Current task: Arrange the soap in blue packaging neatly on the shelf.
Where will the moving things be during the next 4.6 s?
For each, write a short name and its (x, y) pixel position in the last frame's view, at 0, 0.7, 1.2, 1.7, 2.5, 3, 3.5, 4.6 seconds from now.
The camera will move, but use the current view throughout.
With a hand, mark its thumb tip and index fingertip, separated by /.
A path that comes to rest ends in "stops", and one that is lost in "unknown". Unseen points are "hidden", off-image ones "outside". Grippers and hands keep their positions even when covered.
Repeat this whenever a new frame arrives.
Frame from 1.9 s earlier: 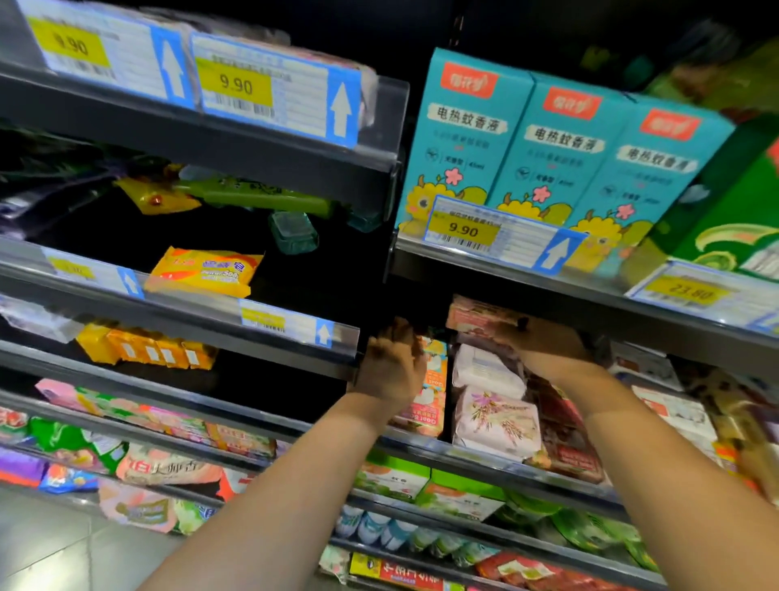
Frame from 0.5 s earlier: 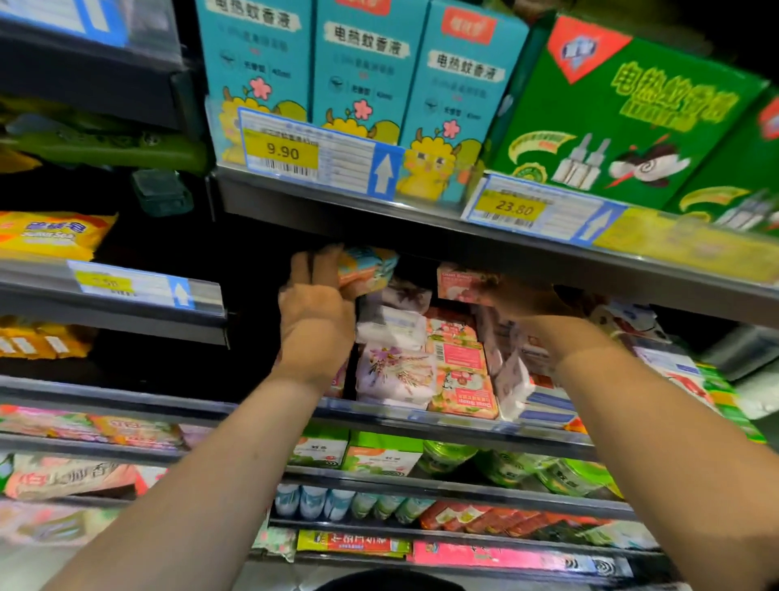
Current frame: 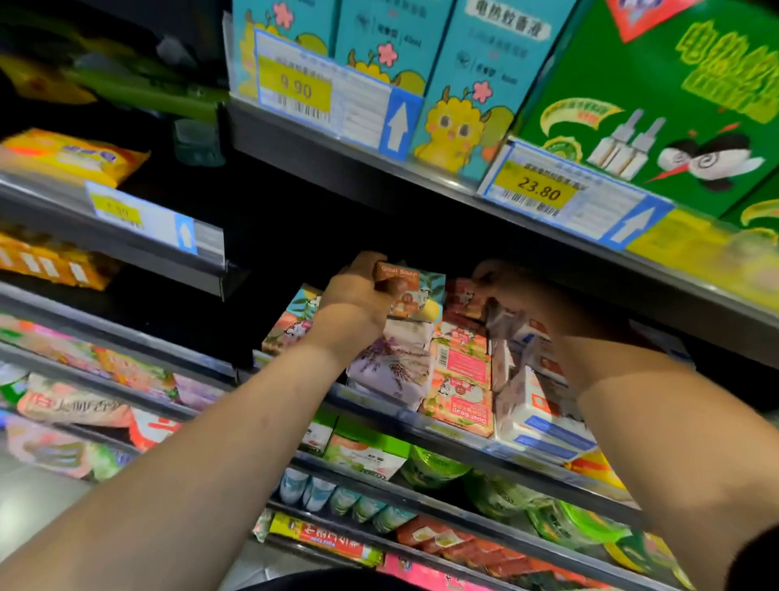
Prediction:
blue and orange soap box: (409, 292) (473, 285) (475, 299) (465, 299) (467, 311) stops
blue and orange soap box: (303, 305) (303, 305) (303, 305) (303, 305) (318, 295) (305, 295) (301, 299) (425, 311)
pink soap box: (285, 335) (285, 335) (285, 335) (292, 334) (304, 333) (292, 333) (289, 335) (294, 304)
left hand: (395, 278)/(385, 260) (461, 259)/(448, 257) (446, 309)/(440, 271) (414, 311)/(405, 287) (315, 335)/(295, 302) (314, 332)/(288, 309) (303, 327)/(283, 321) (297, 342)/(285, 303)
right hand: (476, 290)/(469, 293) (466, 312)/(465, 252) (472, 304)/(482, 261) (467, 320)/(474, 291) (337, 322)/(337, 267) (340, 354)/(341, 283) (339, 343)/(327, 289) (422, 338)/(456, 318)

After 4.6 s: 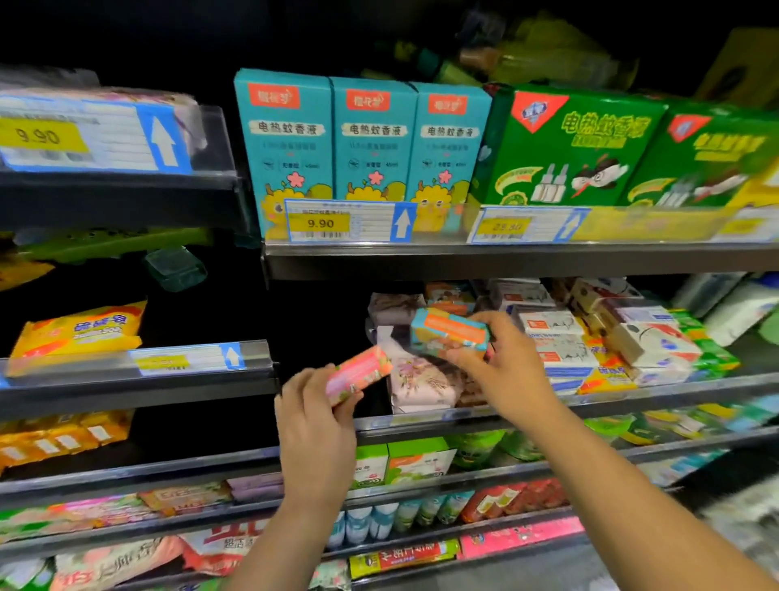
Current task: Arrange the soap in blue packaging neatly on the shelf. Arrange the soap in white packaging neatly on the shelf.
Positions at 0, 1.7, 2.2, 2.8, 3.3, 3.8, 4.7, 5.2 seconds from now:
blue and orange soap box: (449, 333) hidden hidden hidden (485, 333) stops
pink soap box: (357, 373) (497, 339) hidden hidden hidden hidden hidden (495, 351)
white goat soap box with blue stripe: (562, 355) (563, 354) (561, 354) (566, 355) (611, 353) (616, 357) (581, 356) (620, 374)
left hand: (346, 399)/(324, 372) (508, 354)/(485, 320) (496, 363)/(486, 335) (561, 363)/(566, 330) (609, 367)/(558, 338) (603, 379)/(596, 337) (588, 380)/(570, 344) (612, 390)/(589, 355)
right hand: (445, 350)/(463, 324) (571, 364)/(557, 328) (572, 371)/(576, 324) (575, 381)/(593, 345) (651, 356)/(614, 351) (669, 336)/(614, 344) (613, 395)/(590, 344) (626, 354)/(618, 335)

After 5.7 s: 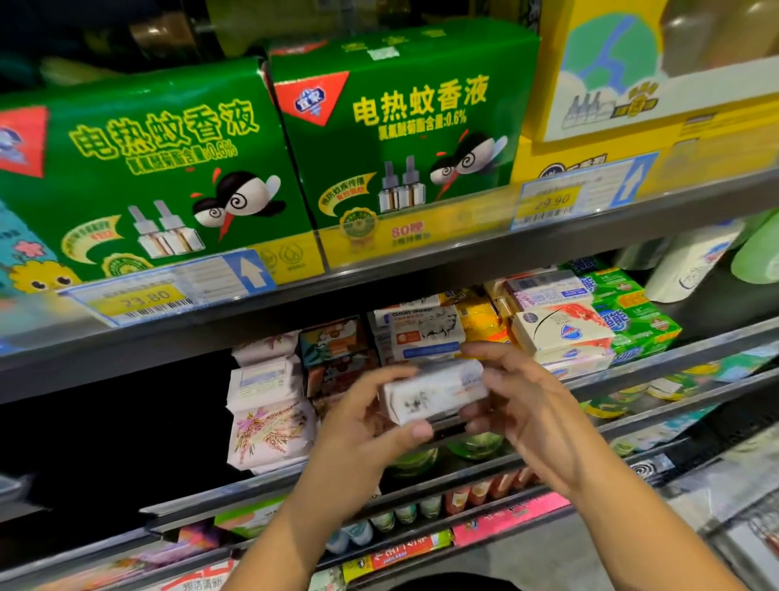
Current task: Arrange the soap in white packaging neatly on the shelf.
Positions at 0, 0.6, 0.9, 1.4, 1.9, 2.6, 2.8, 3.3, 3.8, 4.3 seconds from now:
white goat soap box with blue stripe: (435, 391) (432, 395) (448, 391) (418, 374) (431, 414) (394, 387) (389, 391) (458, 466) (705, 536) outside
left hand: (434, 422)/(418, 374) (436, 417)/(427, 368) (427, 417)/(405, 363) (413, 421)/(380, 345) (406, 375)/(419, 402) (402, 431)/(380, 365) (379, 396)/(356, 348) (434, 446)/(434, 415) (685, 519)/(694, 490) outside
right hand: (467, 386)/(459, 358) (444, 434)/(452, 363) (460, 424)/(472, 337) (458, 409)/(460, 321) (449, 381)/(446, 410) (417, 406)/(425, 348) (405, 435)/(413, 360) (522, 472)/(549, 426) outside outside

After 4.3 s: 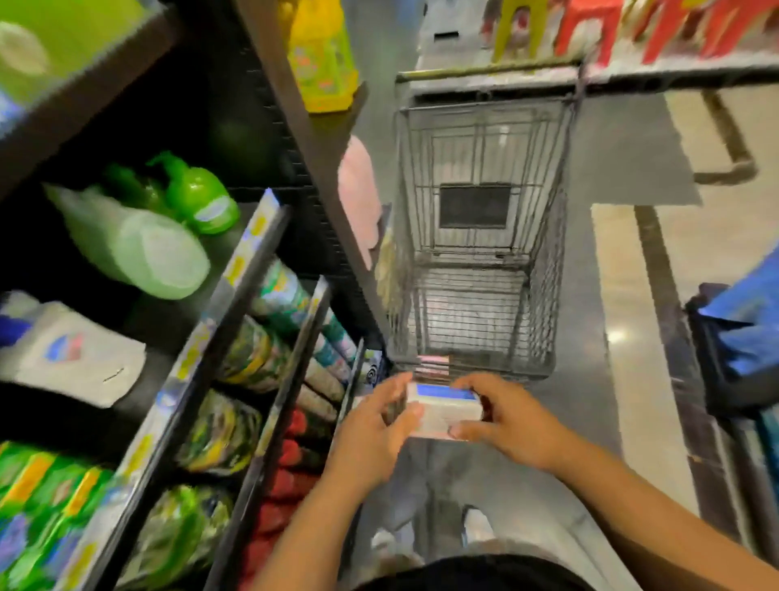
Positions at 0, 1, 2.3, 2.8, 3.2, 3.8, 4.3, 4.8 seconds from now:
white goat soap box with blue stripe: (443, 411) (476, 340) (459, 366) (457, 357) (457, 357) hidden hidden hidden
left hand: (413, 415)/(415, 385) (435, 354)/(424, 361) (446, 355)/(430, 367) (437, 352)/(427, 363) (373, 404)/(365, 404) outside outside outside
right hand: (446, 436)/(443, 398) (476, 349)/(489, 343) (470, 375)/(462, 365) (471, 358)/(481, 366) (446, 373)/(443, 369) outside outside outside

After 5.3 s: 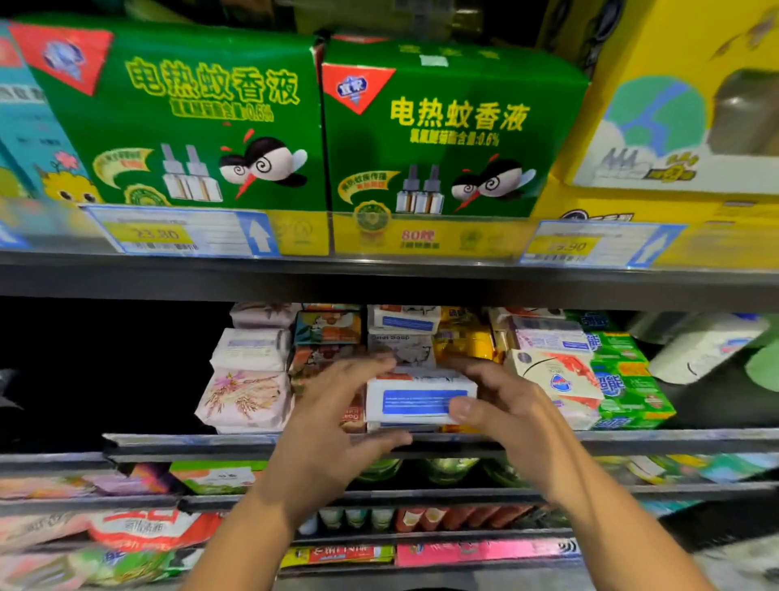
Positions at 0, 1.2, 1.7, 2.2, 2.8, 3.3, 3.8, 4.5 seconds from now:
white goat soap box with blue stripe: (421, 398) (405, 422) (395, 435) (396, 476) (443, 458) (464, 496) (365, 463) (148, 397)
left hand: (417, 431)/(399, 355) (398, 491)/(392, 396) (384, 441)/(365, 394) (410, 491)/(364, 413) (440, 490)/(388, 408) (431, 445)/(424, 456) (383, 477)/(349, 432) (130, 433)/(146, 381)
right hand: (436, 403)/(437, 373) (438, 402)/(428, 383) (407, 477)/(425, 418) (401, 531)/(420, 429) (467, 474)/(478, 389) (487, 441)/(464, 454) (385, 443)/(372, 414) (272, 392)/(315, 337)

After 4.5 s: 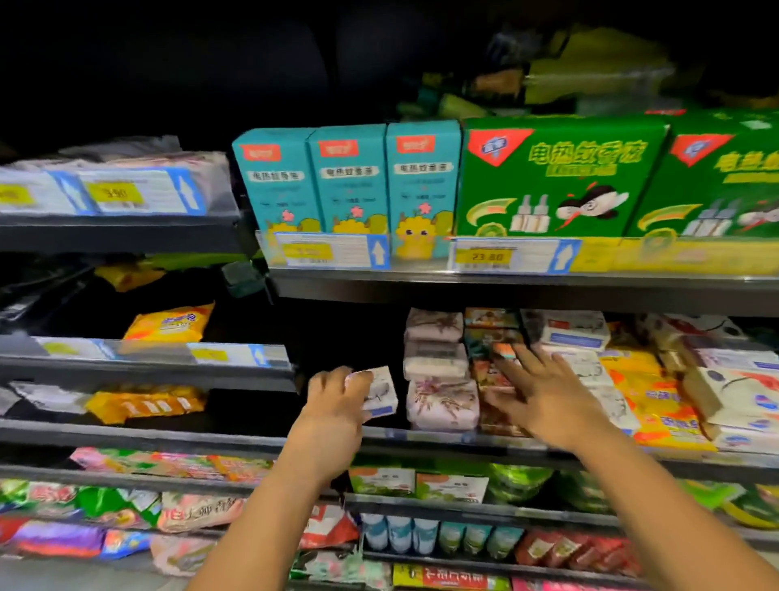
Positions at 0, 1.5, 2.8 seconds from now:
white goat soap box with blue stripe: (371, 394) (401, 412) (401, 412)
white goat soap box with blue stripe: (570, 328) (566, 338) (614, 416)
left hand: (349, 424)/(360, 381) (502, 385)/(479, 347) (601, 421)/(574, 383)
right hand: (493, 392)/(492, 350) (574, 363)/(584, 334) (665, 455)/(640, 404)

